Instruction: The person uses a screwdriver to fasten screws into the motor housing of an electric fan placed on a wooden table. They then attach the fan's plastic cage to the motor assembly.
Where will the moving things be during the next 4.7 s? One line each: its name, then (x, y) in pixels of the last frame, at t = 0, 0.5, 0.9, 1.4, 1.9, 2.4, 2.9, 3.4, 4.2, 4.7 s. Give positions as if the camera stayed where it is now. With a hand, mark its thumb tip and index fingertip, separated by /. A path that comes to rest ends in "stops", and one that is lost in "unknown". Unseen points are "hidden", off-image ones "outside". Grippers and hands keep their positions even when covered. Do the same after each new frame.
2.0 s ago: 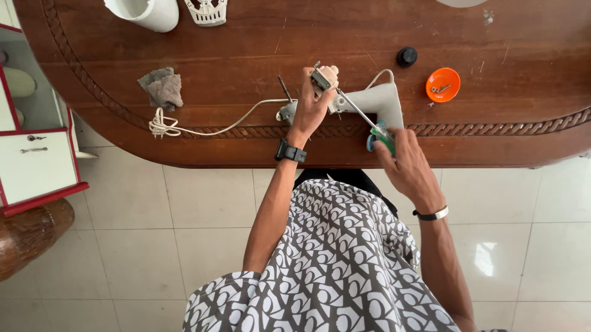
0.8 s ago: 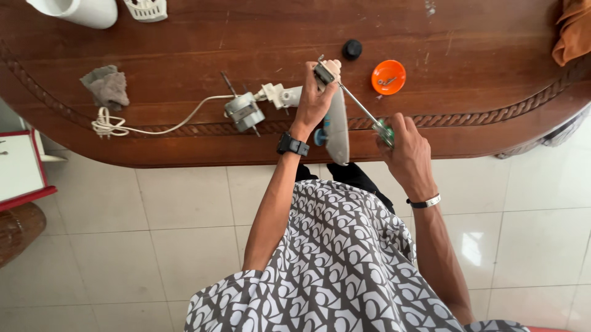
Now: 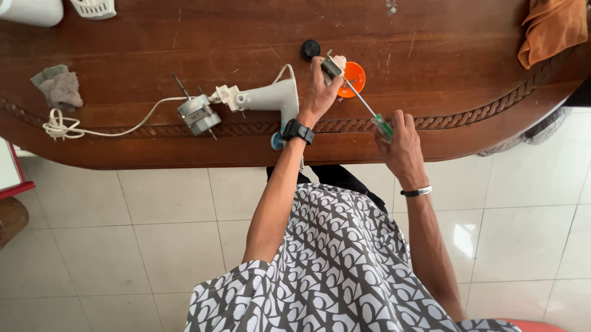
green-handled screwdriver: (369, 110) (369, 114) (369, 113) (376, 111) (361, 111) (359, 116) (365, 118) (381, 123) (387, 126) (385, 128)
white plastic and metal fan gearbox: (333, 67) (334, 75) (334, 76) (330, 75) (321, 85) (329, 77) (327, 85) (323, 85) (343, 78) (344, 86)
left hand: (342, 76)/(331, 67) (343, 83)/(333, 75) (342, 85)/(330, 76) (339, 83)/(328, 77) (338, 89)/(323, 88) (344, 82)/(327, 78) (326, 85)/(334, 87) (321, 90)/(332, 86) (332, 80)/(344, 77) (345, 90)/(349, 77)
right hand: (378, 134)/(389, 120) (377, 133)/(389, 125) (377, 130)/(383, 119) (376, 127)/(384, 131) (358, 129)/(364, 129) (358, 133)/(364, 134) (377, 136)/(377, 133) (391, 136)/(395, 128) (399, 143)/(404, 131) (407, 136)/(399, 146)

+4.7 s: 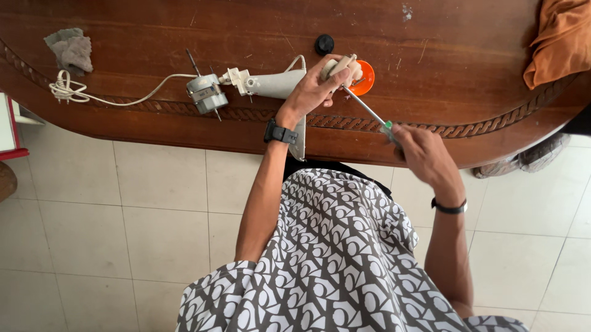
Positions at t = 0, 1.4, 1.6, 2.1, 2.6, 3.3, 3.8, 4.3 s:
white plastic and metal fan gearbox: (343, 71) (347, 62) (347, 59) (345, 66) (343, 70) (344, 78) stops
left hand: (343, 73)/(350, 66) (336, 50)/(344, 60) (337, 49)/(340, 56) (339, 55)/(339, 65) (335, 59)/(339, 68) (335, 65)/(339, 78) stops
right hand: (398, 127)/(389, 139) (387, 132)/(408, 119) (389, 129)/(399, 126) (388, 129)/(398, 120) (386, 130)/(398, 118) (389, 134)/(400, 121) (388, 138)/(401, 124) (381, 139)/(401, 119)

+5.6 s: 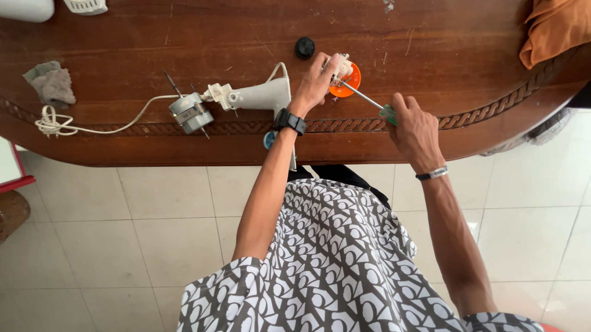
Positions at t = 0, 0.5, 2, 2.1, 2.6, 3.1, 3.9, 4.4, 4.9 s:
green-handled screwdriver: (373, 103) (368, 100) (371, 102) (371, 103) (370, 103) (370, 108) (370, 126) (381, 119) (379, 115)
white plastic and metal fan gearbox: (340, 69) (335, 66) (337, 69) (337, 70) (334, 71) (341, 67) (342, 55) (347, 59) (352, 61)
left hand: (335, 56)/(335, 68) (332, 54)/(331, 67) (333, 61)/(335, 66) (333, 61)/(335, 65) (329, 66)/(329, 64) (329, 64)/(336, 62) (328, 50)/(342, 56) (336, 55)/(343, 55) (345, 58)/(353, 54)
right hand: (384, 118)/(395, 107) (380, 118)/(390, 107) (384, 118)/(395, 105) (380, 119)/(393, 105) (378, 116)/(388, 111) (375, 119)/(386, 116) (374, 137)/(383, 138) (387, 133)/(392, 129) (385, 127)/(394, 122)

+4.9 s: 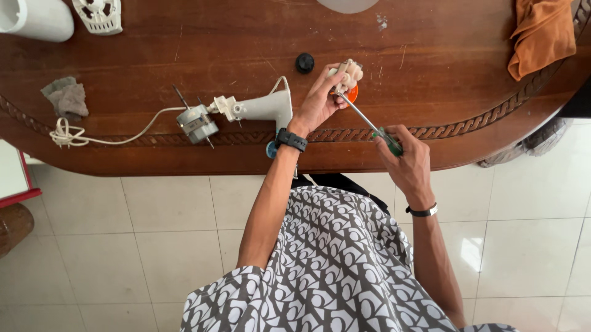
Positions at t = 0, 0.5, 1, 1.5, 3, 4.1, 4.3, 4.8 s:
green-handled screwdriver: (371, 126) (377, 126) (374, 126) (364, 120) (349, 121) (357, 119) stops
white plastic and metal fan gearbox: (346, 77) (350, 84) (345, 86) (340, 81) (327, 86) (332, 82) stops
left hand: (339, 73)/(347, 69) (348, 81)/(352, 77) (343, 81)/(346, 80) (340, 76)/(342, 74) (326, 76)/(329, 80) (319, 88)/(333, 73) stops
right hand: (377, 138)/(386, 134) (397, 130)/(386, 143) (380, 140)/(392, 130) (374, 137)/(384, 125) (359, 141)/(370, 133) (363, 143)/(378, 126) stops

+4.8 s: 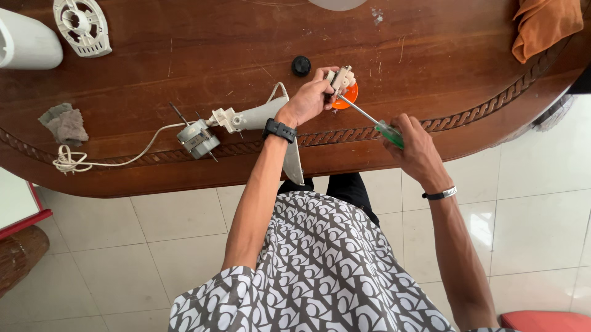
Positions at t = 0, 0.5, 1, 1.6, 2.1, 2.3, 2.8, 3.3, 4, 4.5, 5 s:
green-handled screwdriver: (372, 120) (373, 117) (377, 114) (379, 112) (377, 109) (375, 110) (377, 108) (374, 108) (371, 107) (380, 103) (365, 91)
left hand: (329, 89)/(339, 70) (330, 90)/(338, 72) (332, 87)/(337, 70) (334, 87)/(338, 69) (333, 87)/(335, 70) (334, 86)/(335, 71) (336, 88)/(335, 73) (336, 89)/(335, 75) (335, 90)/(333, 75) (335, 91)/(332, 78) (339, 96)/(334, 80)
right hand: (382, 141)/(394, 126) (386, 139)/(396, 123) (388, 136)/(402, 119) (392, 131)/(397, 116) (394, 129)/(398, 112) (392, 127)/(402, 111) (392, 125)/(403, 112) (387, 124)/(398, 110) (384, 123)/(387, 108) (379, 110)/(393, 106) (350, 93)/(348, 105)

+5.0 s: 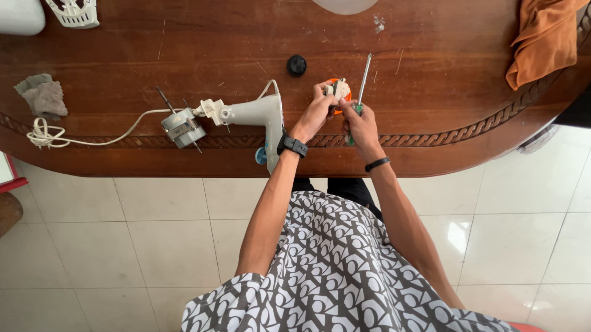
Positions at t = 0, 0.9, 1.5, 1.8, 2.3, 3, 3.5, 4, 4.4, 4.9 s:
green-handled screwdriver: (359, 100) (357, 111) (345, 136) (342, 133) (346, 130) (344, 132) (339, 129) (346, 132) (349, 129) (358, 132)
white plastic and metal fan gearbox: (337, 91) (319, 102) (308, 107) (304, 107) (306, 106) (303, 106) (300, 101) (306, 105) (311, 104) (321, 100)
left hand: (333, 100)/(331, 84) (313, 100)/(316, 91) (305, 100)/(313, 94) (296, 98)/(309, 97) (303, 98)/(315, 97) (306, 96)/(311, 97) (304, 91)/(310, 91) (310, 96)/(316, 95) (313, 92)/(320, 93) (325, 89)/(325, 88)
right hand: (344, 100)/(341, 111) (357, 122)/(358, 113) (350, 148)/(352, 130) (346, 146)/(351, 129) (360, 146)/(357, 145) (352, 150)/(358, 149) (346, 147)/(355, 147) (358, 141)/(361, 157) (354, 146)/(368, 140) (373, 143)/(366, 143)

